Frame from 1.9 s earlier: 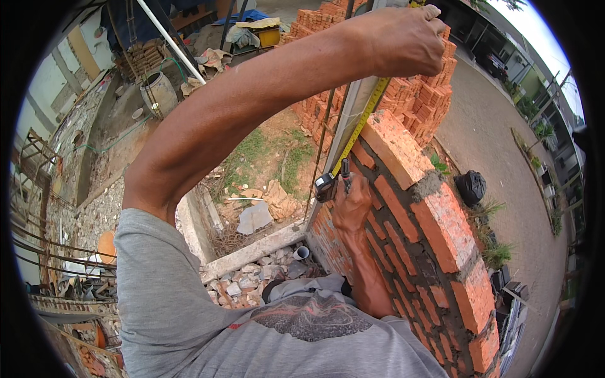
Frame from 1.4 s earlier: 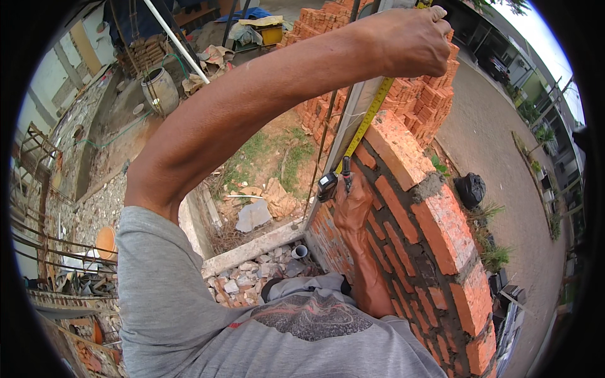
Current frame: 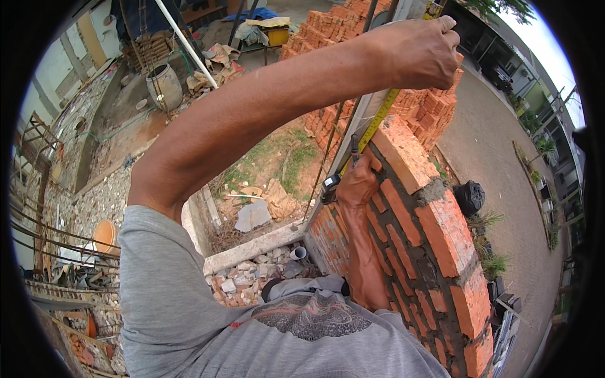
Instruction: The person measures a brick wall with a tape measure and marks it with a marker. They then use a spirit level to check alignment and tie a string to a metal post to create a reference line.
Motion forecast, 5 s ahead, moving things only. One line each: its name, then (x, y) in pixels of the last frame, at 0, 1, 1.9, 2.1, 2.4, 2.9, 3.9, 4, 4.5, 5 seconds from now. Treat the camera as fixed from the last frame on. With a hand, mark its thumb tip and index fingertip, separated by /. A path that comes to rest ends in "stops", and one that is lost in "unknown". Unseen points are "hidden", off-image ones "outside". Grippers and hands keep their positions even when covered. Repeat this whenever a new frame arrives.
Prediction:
black spirit level with yellow tape measure: (331, 187) (331, 189) (336, 186) (337, 186) (339, 185) (338, 184) (343, 190) (346, 196) (316, 236) (295, 220)
black marker with red band: (355, 149) (355, 158) (534, 103) (519, 48) (499, 30) (495, 26) (465, 140) (413, 140) (342, 136) (362, 135)
left hand: (430, 67)/(422, 68) (414, 66)/(412, 65) (414, 69)/(407, 67) (414, 69)/(409, 67) (411, 67)/(408, 66) (413, 69)/(409, 72) (399, 77)/(406, 70) (387, 80)/(399, 70) (369, 57)/(365, 0) (372, 36)/(371, 44)
right hand: (349, 163)/(363, 150) (348, 169)/(363, 155) (558, 112)/(529, 76) (530, 35)/(505, 27) (504, 10)/(485, 14) (495, 5)/(477, 11) (441, 128)/(434, 128) (381, 136)/(389, 134) (318, 139)/(332, 140) (334, 128)/(339, 134)

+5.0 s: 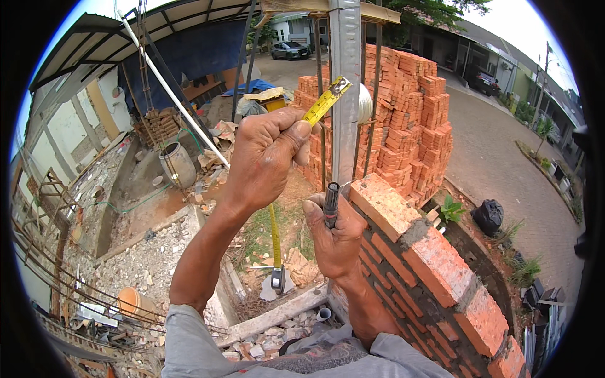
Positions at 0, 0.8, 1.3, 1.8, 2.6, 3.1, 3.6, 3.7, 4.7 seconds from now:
black spirit level with yellow tape measure: (278, 279) (305, 227) (314, 232) (315, 223) (313, 222) (314, 232) (304, 224) (306, 225) (247, 297)
black marker with red band: (331, 205) (389, 182) (406, 173) (458, 118) (426, 70) (407, 62) (444, 73) (452, 84) (270, 299)
left hand: (311, 127)/(315, 131) (321, 77)/(321, 77) (318, 78)/(319, 76) (319, 77)/(321, 72) (320, 77)/(321, 78) (319, 76)/(320, 78) (320, 77)/(320, 75) (321, 77)/(320, 75) (113, 91)/(144, 78)
right hand: (306, 204)/(313, 208) (362, 188)/(358, 187) (406, 171)/(389, 152) (479, 122)/(435, 88) (439, 67)/(425, 58) (423, 57)/(407, 52) (444, 67)/(437, 59) (455, 79)/(448, 69) (277, 313)/(264, 311)

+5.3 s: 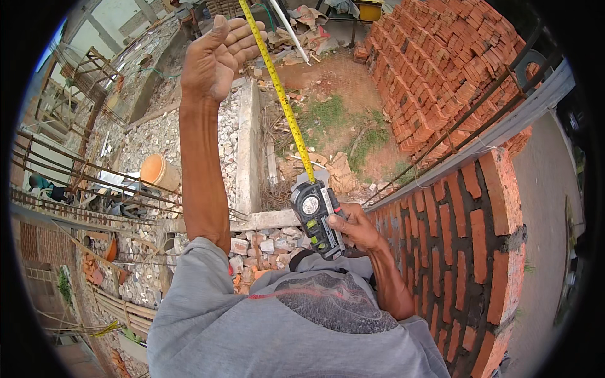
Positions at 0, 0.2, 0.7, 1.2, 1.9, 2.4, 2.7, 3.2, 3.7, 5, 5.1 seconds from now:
black spirit level with yellow tape measure: (317, 217) (313, 215) (320, 218) (313, 227) (317, 232) (308, 231) (294, 225) (293, 225) (302, 227) (287, 227) (286, 226)
black marker with red band: (337, 207) (331, 202) (338, 206) (349, 172) (347, 183) (342, 185) (329, 211) (330, 223) (344, 202) (312, 210) (311, 207)
left hand: (219, 20)/(244, 22) (295, 163)/(314, 165) (299, 187)/(321, 181) (306, 195)/(322, 196) (314, 205)/(319, 208) (308, 205)/(319, 203) (312, 210)/(316, 191) (310, 213)/(313, 205) (303, 198)/(315, 194) (301, 202)/(306, 202) (300, 197)/(305, 196)
right hand: (331, 218)/(319, 216) (319, 212)/(315, 215) (327, 215)/(323, 219) (334, 179)/(344, 186) (332, 189)/(335, 199) (338, 197)/(339, 198) (334, 217)/(330, 225) (327, 227)/(330, 228) (358, 205)/(364, 200) (330, 221)/(323, 223) (327, 217)/(321, 219)

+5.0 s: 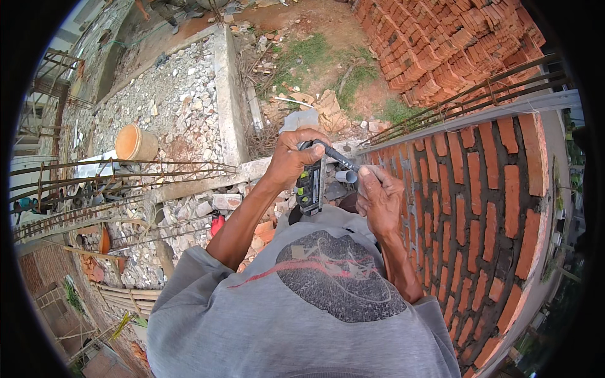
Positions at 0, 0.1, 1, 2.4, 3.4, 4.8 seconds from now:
black spirit level with yellow tape measure: (310, 181) (308, 180) (299, 152) (349, 147) (374, 174) (410, 200)
black marker with red band: (340, 158) (338, 154) (377, 169) (399, 161) hidden (446, 214)
left hand: (327, 150)/(329, 148) (324, 144)/(326, 141) (249, 102)/(285, 99) (302, 139)/(313, 135) (355, 201)/(358, 181) (401, 209)/(421, 219)
right hand: (365, 171)/(354, 174) (361, 166)/(351, 169) (413, 176)/(406, 170) (376, 154)/(384, 123) (417, 154)/(393, 132) (440, 198)/(431, 184)

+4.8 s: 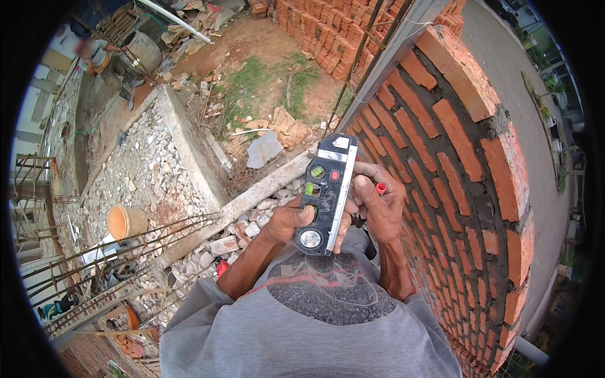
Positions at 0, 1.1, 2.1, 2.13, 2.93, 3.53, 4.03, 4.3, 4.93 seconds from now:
black spirit level with yellow tape measure: (324, 195) (396, 205) (368, 206) (367, 206) (506, 181) (532, 164) (526, 168) stops
black marker with red band: (378, 191) hidden (403, 221) (402, 221) (493, 228) (534, 165) (544, 108) (498, 51) (462, 41)
left hand: (308, 210)/(353, 207) (384, 247)/(371, 189) (372, 251)/(370, 205) (374, 250)/(372, 207) (451, 268)/(459, 142) (336, 189)/(334, 172) (309, 164)/(307, 153) (321, 126)/(319, 115) (314, 159)/(314, 155)
right hand: (360, 178)/(351, 167) (397, 219)/(383, 182) (375, 228)/(378, 192) (373, 226)/(378, 191) (455, 235)/(492, 158) (517, 176)/(531, 153) (530, 108)/(532, 102) (493, 53)/(498, 60) outside

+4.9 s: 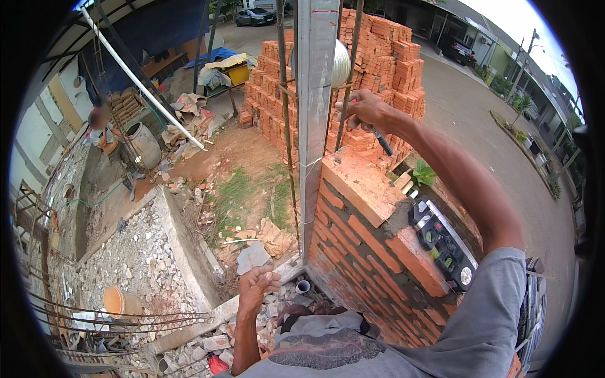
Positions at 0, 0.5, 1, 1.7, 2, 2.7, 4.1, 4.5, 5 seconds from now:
black marker with red band: (381, 142) (382, 142) (417, 144) hidden hidden hidden (529, 74) (521, 60) hidden
thin white string: (311, 163) (311, 163) (311, 163) (302, 153) (315, 145) (333, 92) (336, 20) stops
left hand: (270, 273)/(273, 269) (268, 271)/(270, 269) (279, 243)/(275, 236) (280, 159)/(286, 148) (277, 130)/(280, 123) (271, 75)/(272, 65) (244, 11)/(251, 14) (235, 14)/(243, 19) (235, 13)/(242, 18)
right hand: (340, 105)/(343, 114) (339, 119)/(342, 123) (409, 143)/(421, 151) (354, 204)/(342, 160) (396, 188)/(400, 183) (395, 115)/(418, 131) (421, 41)/(439, 54) (408, 30)/(430, 46) (458, 72)/(478, 79)

